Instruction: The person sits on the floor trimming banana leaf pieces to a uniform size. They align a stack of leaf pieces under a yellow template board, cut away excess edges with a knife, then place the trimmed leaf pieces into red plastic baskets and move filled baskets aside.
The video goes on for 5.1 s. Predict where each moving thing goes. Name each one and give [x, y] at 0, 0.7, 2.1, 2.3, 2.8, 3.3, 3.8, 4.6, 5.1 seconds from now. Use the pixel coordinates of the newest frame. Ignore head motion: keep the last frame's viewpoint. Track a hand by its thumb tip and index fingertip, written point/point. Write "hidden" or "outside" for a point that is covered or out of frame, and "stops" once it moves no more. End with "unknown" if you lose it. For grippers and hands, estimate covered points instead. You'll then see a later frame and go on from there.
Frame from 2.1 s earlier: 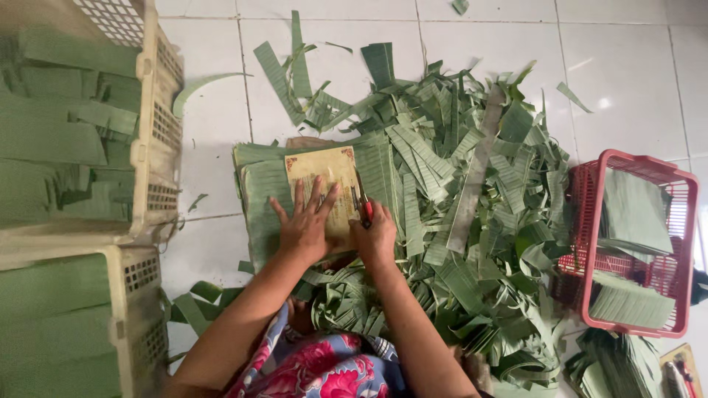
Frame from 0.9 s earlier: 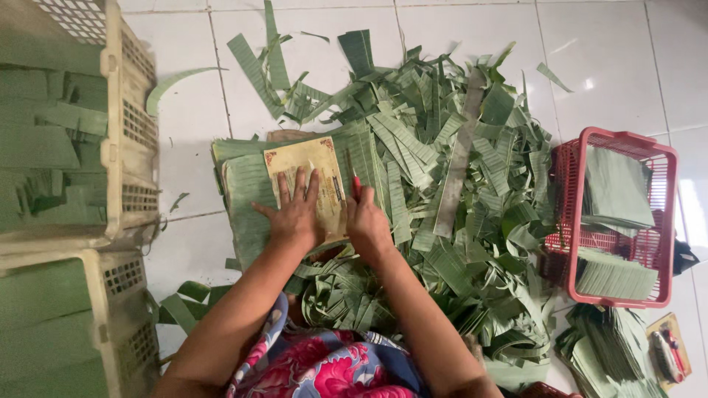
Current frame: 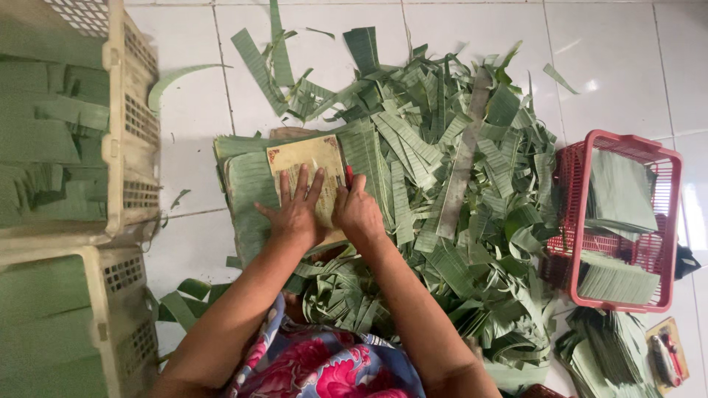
red-handled knife: [348, 171] [349, 171] [355, 212] [360, 231] [366, 259] [377, 269] [350, 168] [347, 174] [361, 242]
right hand: [341, 187]/[356, 185] [340, 186]/[352, 183] [351, 231]/[364, 225] [356, 252]/[368, 245] [361, 279]/[370, 267] [382, 286]/[393, 276] [344, 183]/[358, 183] [344, 188]/[355, 185] [357, 258]/[369, 253]

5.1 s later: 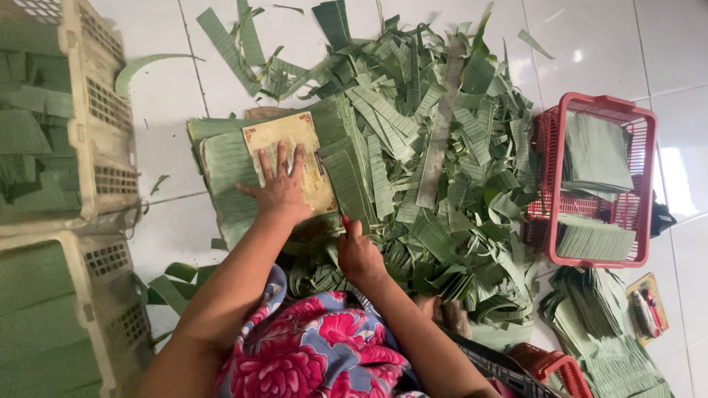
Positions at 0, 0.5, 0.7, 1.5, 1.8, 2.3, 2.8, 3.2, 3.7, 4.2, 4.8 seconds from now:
red-handled knife: [345, 220] [351, 235] [355, 237] [417, 174] [417, 174] [417, 174] [417, 174] [417, 174] [417, 174] [413, 171] [409, 169]
small bunch of leaf offcut strips: [350, 182] [351, 197] [349, 200] [347, 189] [344, 184] [337, 178] [335, 172] [343, 188] [421, 132] [416, 115] [414, 142]
right hand: [341, 236]/[353, 230] [346, 253]/[356, 242] [351, 256]/[360, 241] [334, 213]/[363, 168] [337, 192]/[363, 149] [327, 190]/[358, 149] [327, 186]/[345, 150] [344, 175]/[360, 141] [416, 130]/[420, 99] [387, 137]/[400, 130] [407, 191]/[417, 173]

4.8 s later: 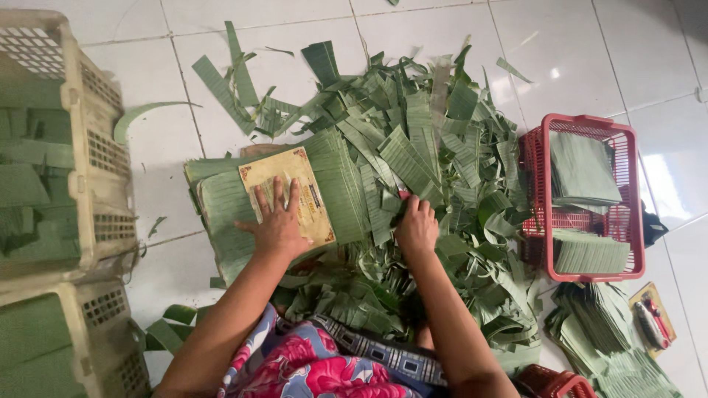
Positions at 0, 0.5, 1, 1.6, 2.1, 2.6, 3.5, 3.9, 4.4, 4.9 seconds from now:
red-handled knife: [405, 197] [366, 211] [318, 176] [326, 198] [347, 262] [379, 265] [417, 229] [415, 228] [413, 226] [366, 195]
bunch of long leaf offcut strips: hidden hidden hidden hidden [350, 230] [350, 230] [347, 216] [409, 187] [413, 167] [413, 167]
right hand: [405, 219]/[413, 200] [369, 239]/[366, 221] [316, 196]/[327, 185] [323, 219]/[334, 205] [344, 285]/[356, 265] [383, 284]/[391, 273] [343, 244]/[349, 231] [405, 172]/[420, 155] [416, 238]/[425, 223] [371, 210]/[365, 202]

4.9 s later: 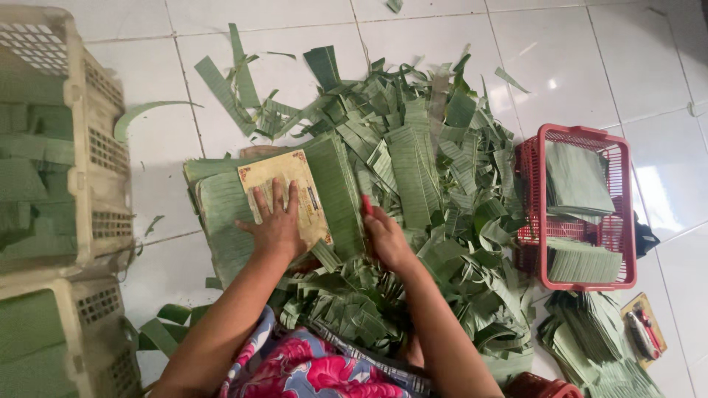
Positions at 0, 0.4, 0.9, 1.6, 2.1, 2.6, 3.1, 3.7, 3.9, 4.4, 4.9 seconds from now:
red-handled knife: [366, 202] [318, 177] [315, 173] [354, 283] [316, 173] [322, 198] [351, 298] [344, 296] stops
right hand: [371, 217]/[365, 210] [317, 192]/[330, 189] [311, 184]/[323, 181] [350, 299]/[359, 288] [312, 185]/[321, 183] [318, 212]/[328, 208] [346, 309]/[357, 307] [332, 187]/[359, 176] [329, 186]/[358, 175] [331, 189]/[353, 169] [329, 192]/[352, 170]

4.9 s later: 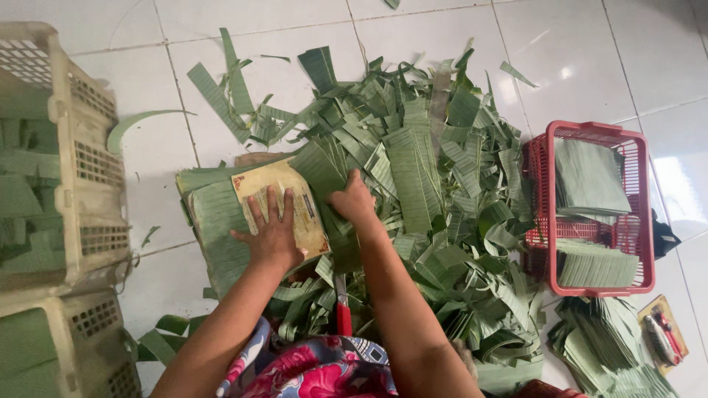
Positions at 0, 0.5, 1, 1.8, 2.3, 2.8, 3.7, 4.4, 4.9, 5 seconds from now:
yellow template board: [280, 211] [280, 211] [280, 211] [280, 211] [280, 211] [280, 211] [288, 207] [244, 225] [266, 225] [265, 224]
stack of banana leaf sheets: [260, 218] [260, 218] [260, 218] [260, 218] [260, 218] [260, 218] [262, 220] [207, 213] [279, 210] [280, 208]
thick bunch of wide leaf offcuts: [333, 193] [348, 203] [458, 162] [454, 166] stops
left hand: [303, 255]/[288, 191] [307, 257]/[287, 193] [305, 254]/[287, 191] [302, 249]/[287, 190] [302, 249]/[288, 192] [309, 222]/[297, 193] [311, 234]/[312, 230] [332, 291]/[338, 266] [228, 239]/[247, 238] [252, 241]/[252, 243]
right hand: [327, 197]/[351, 174] [341, 192]/[354, 174] [454, 152]/[455, 139] [303, 160]/[290, 142] [368, 90]/[404, 70] [202, 164]/[217, 165] [245, 206]/[241, 174] [255, 204]/[243, 181] [310, 231]/[324, 227] [308, 231]/[319, 223]

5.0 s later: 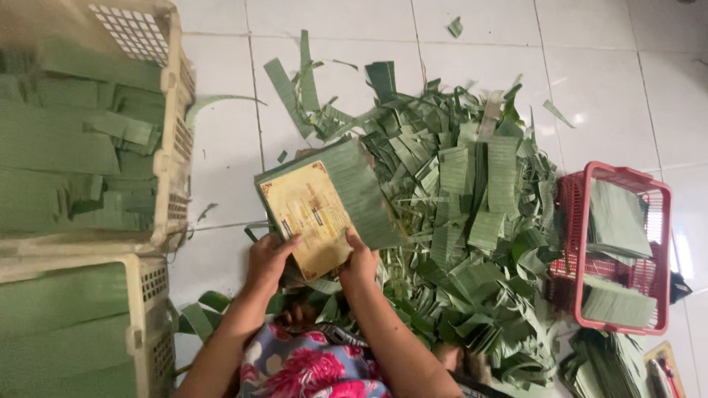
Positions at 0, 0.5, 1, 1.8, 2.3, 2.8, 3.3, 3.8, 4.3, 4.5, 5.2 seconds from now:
red-handled knife: [376, 310] [376, 310] [376, 310] [376, 310] [376, 310] [376, 310] [397, 267] [363, 193] [358, 194] [365, 223] [388, 282]
yellow template board: [311, 220] [293, 228] [298, 225] [326, 214] stops
stack of banana leaf sheets: [329, 207] [308, 217] stops
left hand: [300, 234]/[295, 236] [273, 240]/[270, 232] [273, 242]/[271, 236] [267, 236]/[268, 234] [319, 236]/[320, 190] [318, 231]/[321, 190] [332, 255]/[322, 192] [324, 250]/[323, 191] stops
right hand: [349, 232]/[358, 227] [334, 239]/[339, 246] [317, 229]/[339, 220] [340, 220]/[359, 214] [339, 219]/[358, 214] [393, 271]/[402, 272] [391, 281]/[394, 263] [353, 204]/[366, 198] [349, 207]/[362, 201] [358, 239]/[369, 230] [379, 301]/[389, 290]

